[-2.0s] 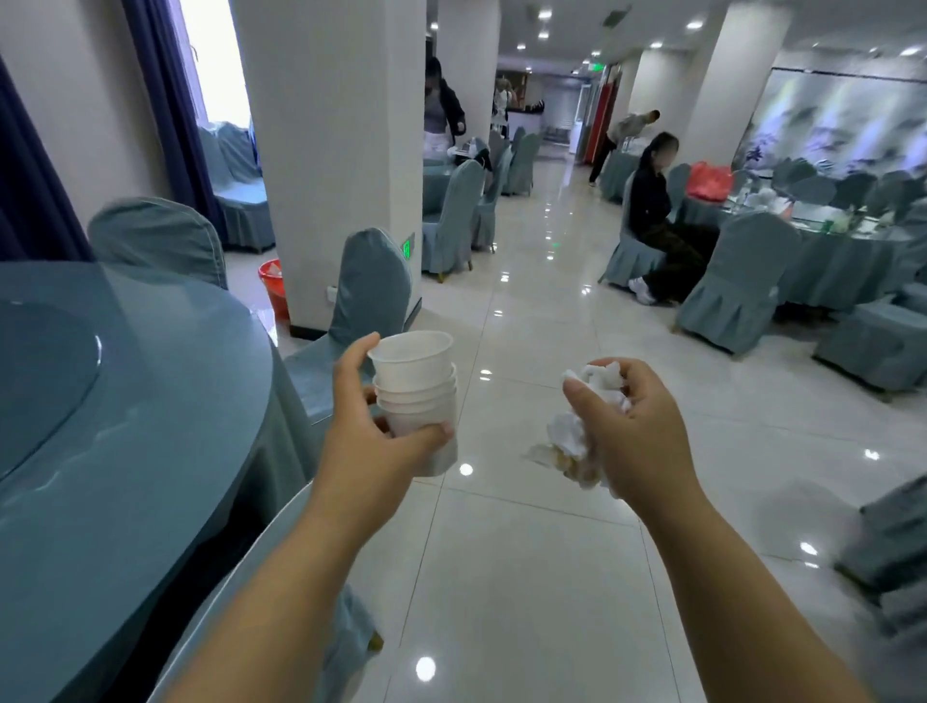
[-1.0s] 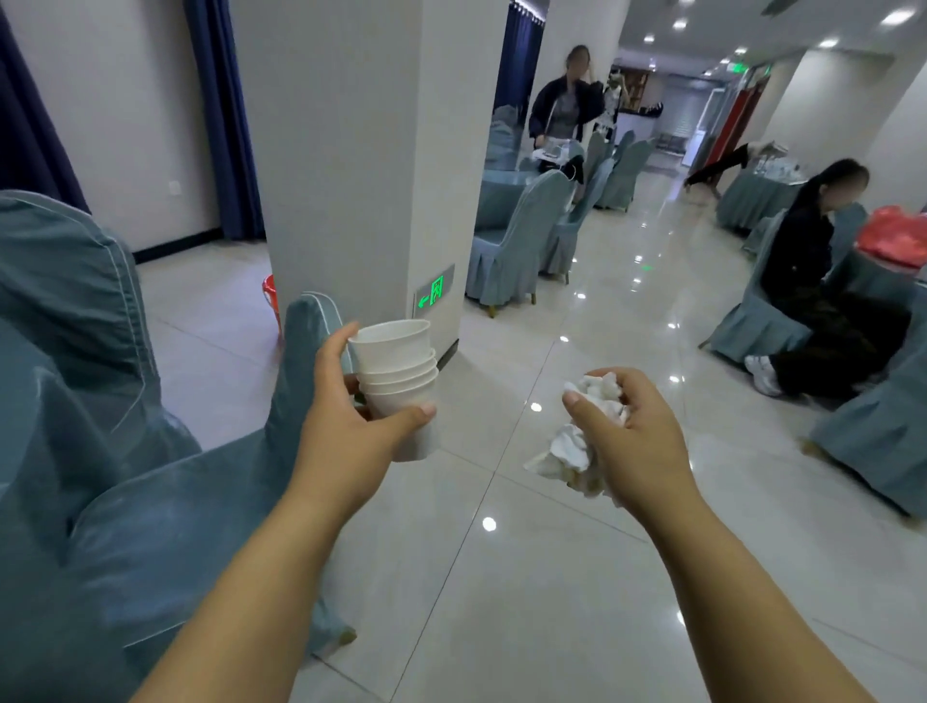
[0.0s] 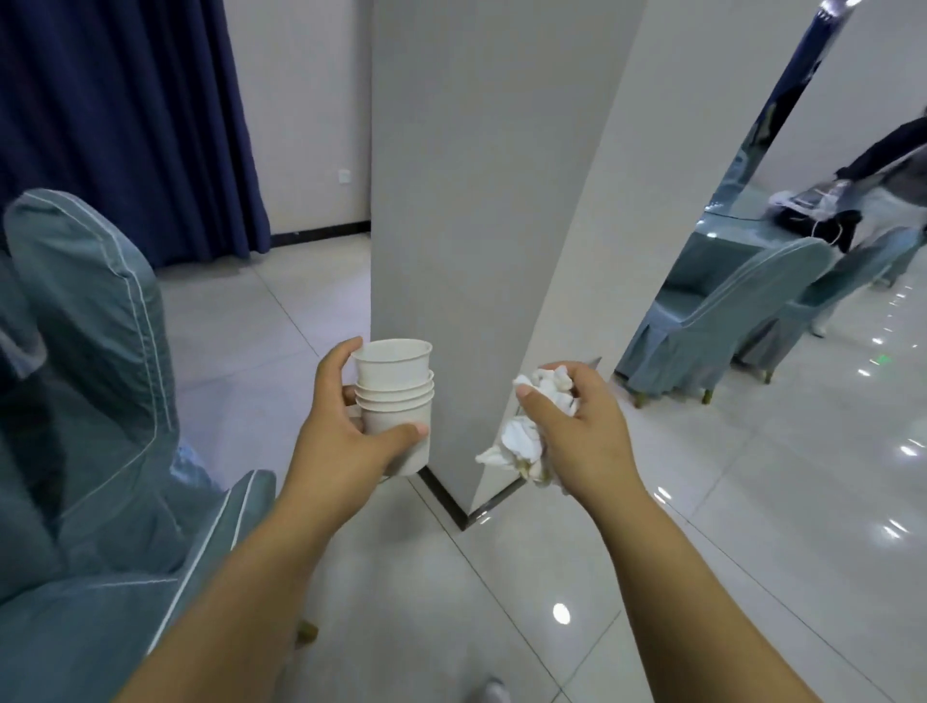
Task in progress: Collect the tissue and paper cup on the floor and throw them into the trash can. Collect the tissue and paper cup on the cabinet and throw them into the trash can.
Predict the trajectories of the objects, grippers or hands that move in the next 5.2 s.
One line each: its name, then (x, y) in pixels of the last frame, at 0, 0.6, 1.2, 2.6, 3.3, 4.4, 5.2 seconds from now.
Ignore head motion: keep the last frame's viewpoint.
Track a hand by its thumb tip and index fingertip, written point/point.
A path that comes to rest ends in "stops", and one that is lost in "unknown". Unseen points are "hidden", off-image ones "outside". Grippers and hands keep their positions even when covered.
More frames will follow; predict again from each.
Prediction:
stack of white paper cups: (395, 403) (323, 251) (252, 193) (350, 175) (407, 246) (366, 188) hidden
large wad of white tissues: (529, 428) (402, 252) (322, 201) (375, 193) (406, 255) (371, 192) hidden
left hand: (420, 424)/(362, 337) (343, 258)/(293, 215) (271, 202)/(227, 169) (352, 191)/(357, 178) (400, 260)/(416, 257) (354, 201)/(360, 205) (272, 215)/(275, 218)
right hand: (521, 380)/(536, 375) (392, 227)/(398, 226) (311, 182)/(317, 182) (379, 202)/(391, 206) (407, 269)/(420, 277) (347, 209)/(348, 207) (241, 223)/(242, 226)

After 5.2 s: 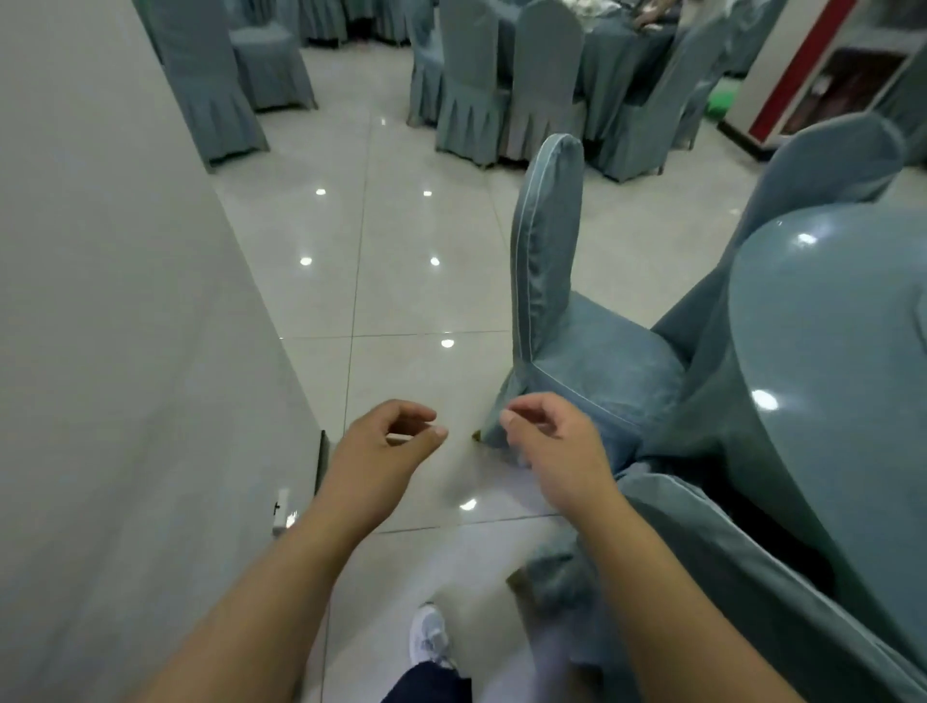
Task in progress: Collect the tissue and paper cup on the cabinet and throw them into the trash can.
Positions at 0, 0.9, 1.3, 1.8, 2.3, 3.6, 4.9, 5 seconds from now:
left hand: (439, 425)/(437, 415) (567, 57)/(566, 51) (572, 28)/(572, 25) (588, 4)/(592, 2) outside outside outside outside
right hand: (504, 414)/(502, 407) (607, 82)/(606, 83) (617, 61)/(617, 59) (619, 43)/(619, 41) (708, 14)/(706, 14) outside outside outside

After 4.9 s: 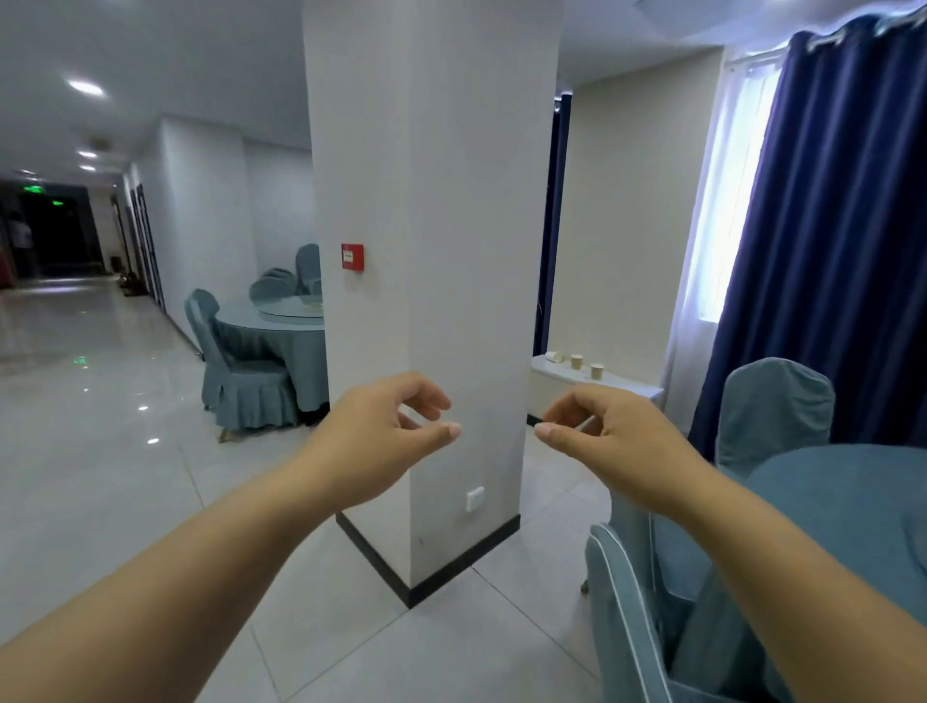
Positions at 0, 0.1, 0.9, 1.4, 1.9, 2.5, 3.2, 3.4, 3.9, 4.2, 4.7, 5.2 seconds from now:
left hand: (467, 420)/(456, 404) (430, 386)/(422, 373) (471, 311)/(470, 307) (519, 305)/(519, 304) (575, 306)/(575, 305) (622, 296)/(622, 296) (620, 292)/(619, 292) (607, 298)/(606, 298) (593, 320)/(592, 320) (588, 332)/(588, 332) (581, 346)/(579, 346) (578, 358)/(575, 352)
right hand: (534, 422)/(540, 419) (487, 387)/(495, 388) (505, 312)/(510, 315) (546, 305)/(549, 307) (592, 306)/(595, 309) (637, 296)/(639, 298) (635, 292)/(636, 294) (622, 299)/(623, 302) (608, 323)/(609, 325) (604, 337)/(605, 339) (594, 355)/(599, 355) (591, 364)/(597, 364)

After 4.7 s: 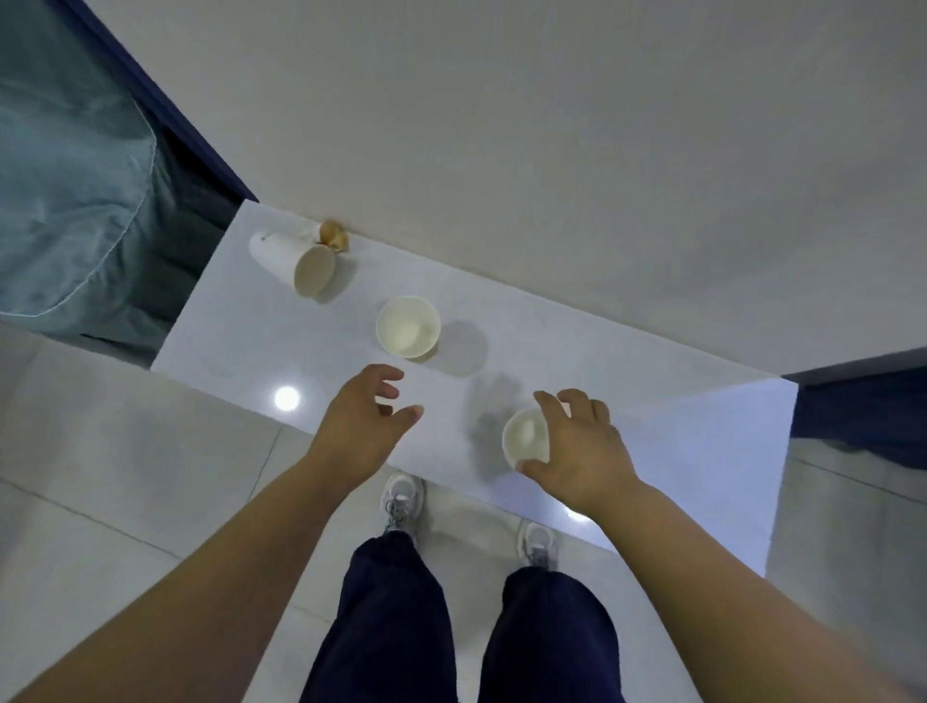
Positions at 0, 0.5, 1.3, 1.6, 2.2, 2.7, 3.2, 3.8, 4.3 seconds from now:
brown paper cup: (526, 439) (512, 429) (432, 341) (384, 331) (250, 312) (215, 292) (221, 278) (217, 272) (222, 266)
brown paper cup: (408, 328) (415, 331) (398, 345) (364, 357) (244, 343) (205, 315) (212, 301) (211, 289) (218, 284)
tall white paper cup: (293, 262) (293, 262) (293, 262) (293, 262) (293, 262) (291, 253) (251, 240) (224, 253) (231, 247)
small stained crumpled tissue: (327, 235) (327, 235) (327, 235) (327, 235) (327, 235) (327, 235) (327, 235) (327, 235) (318, 254)
left hand: (422, 402)/(405, 374) (419, 374)/(389, 285) (402, 370)/(395, 280) (376, 366)/(368, 274) (260, 337)/(212, 270) (204, 313)/(185, 254) (207, 301)/(189, 229) (208, 282)/(197, 214) (217, 276)/(202, 205)
right hand: (516, 458)/(537, 387) (497, 438)/(522, 387) (413, 321)/(457, 287) (372, 302)/(414, 289) (310, 302)/(324, 302) (289, 267)/(302, 272) (267, 242)/(261, 250) (263, 238)/(271, 223) (325, 264)/(317, 248)

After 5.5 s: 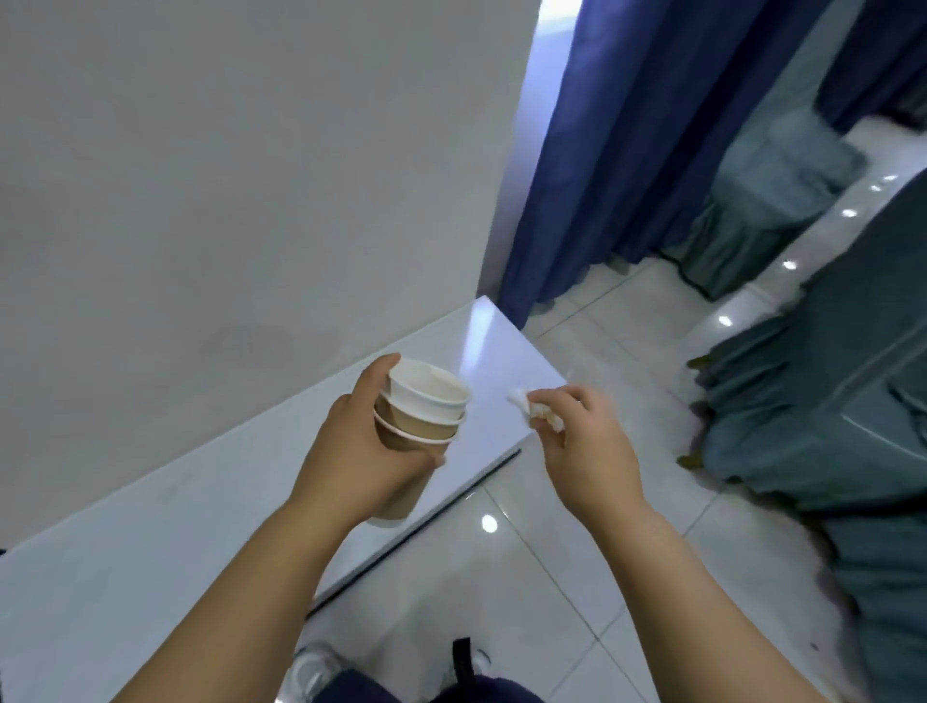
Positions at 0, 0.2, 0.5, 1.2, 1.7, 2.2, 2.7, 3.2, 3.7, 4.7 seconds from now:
brown paper cup: (420, 422) (577, 395) (759, 337) outside outside outside outside outside outside outside
brown paper cup: (404, 471) (559, 437) (726, 374) outside outside outside outside outside outside outside
tall white paper cup: (427, 391) (589, 368) (784, 315) outside outside outside outside outside outside outside
small stained crumpled tissue: (537, 410) (674, 409) (851, 389) outside outside outside outside outside outside outside
left hand: (447, 449)/(403, 353) (601, 426)/(572, 327) (780, 376)/(771, 270) outside outside outside outside outside outside outside
right hand: (538, 419)/(529, 399) (686, 420)/(678, 398) (867, 404)/(862, 375) outside outside outside outside outside outside outside

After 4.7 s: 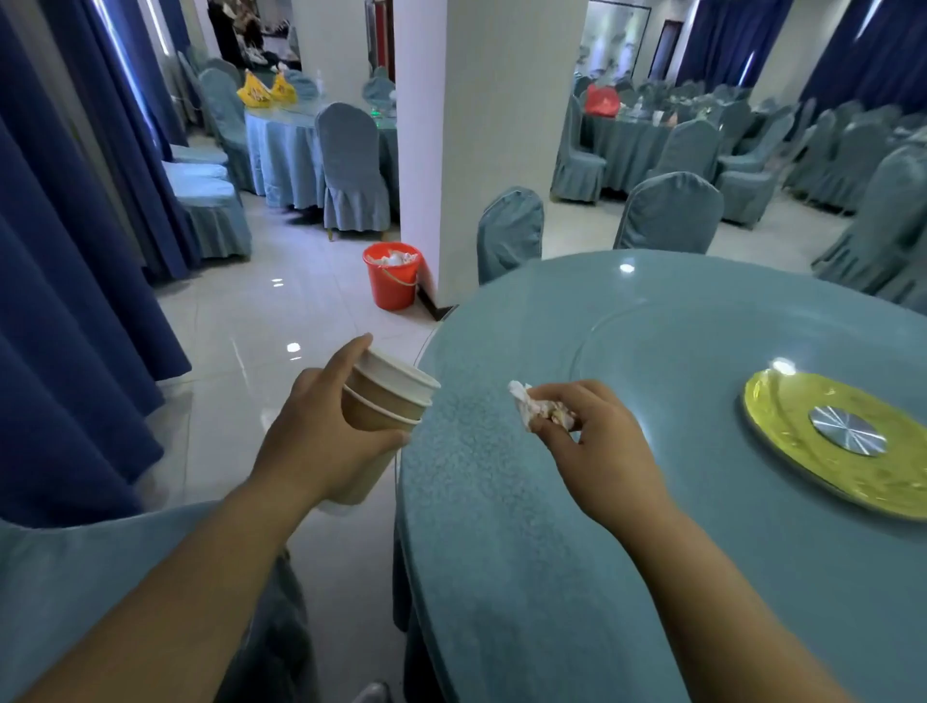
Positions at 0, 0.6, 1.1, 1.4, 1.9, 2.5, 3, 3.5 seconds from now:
brown paper cup: (385, 397) (390, 285) (349, 251) (314, 215) (316, 185) (323, 167) (349, 177) (372, 192)
brown paper cup: (365, 445) (374, 311) (337, 270) (304, 231) (309, 199) (320, 178) (343, 183) (367, 195)
tall white paper cup: (395, 375) (399, 271) (356, 241) (320, 207) (319, 178) (325, 162) (351, 174) (374, 190)
small stained crumpled tissue: (540, 407) (493, 301) (422, 250) (376, 216) (371, 187) (368, 168) (379, 179) (396, 196)
left hand: (407, 425)/(364, 328) (400, 304)/(385, 242) (357, 262)/(345, 221) (324, 223)/(310, 190) (324, 191)/(308, 168) (329, 172)/(315, 154) (354, 179)/(344, 169) (376, 192)/(367, 187)
right hand: (535, 420)/(526, 398) (486, 311)/(482, 297) (417, 255)/(415, 247) (372, 216)/(373, 211) (366, 190)/(366, 187) (365, 169)/(364, 167) (378, 180)/(376, 179) (396, 195)/(395, 196)

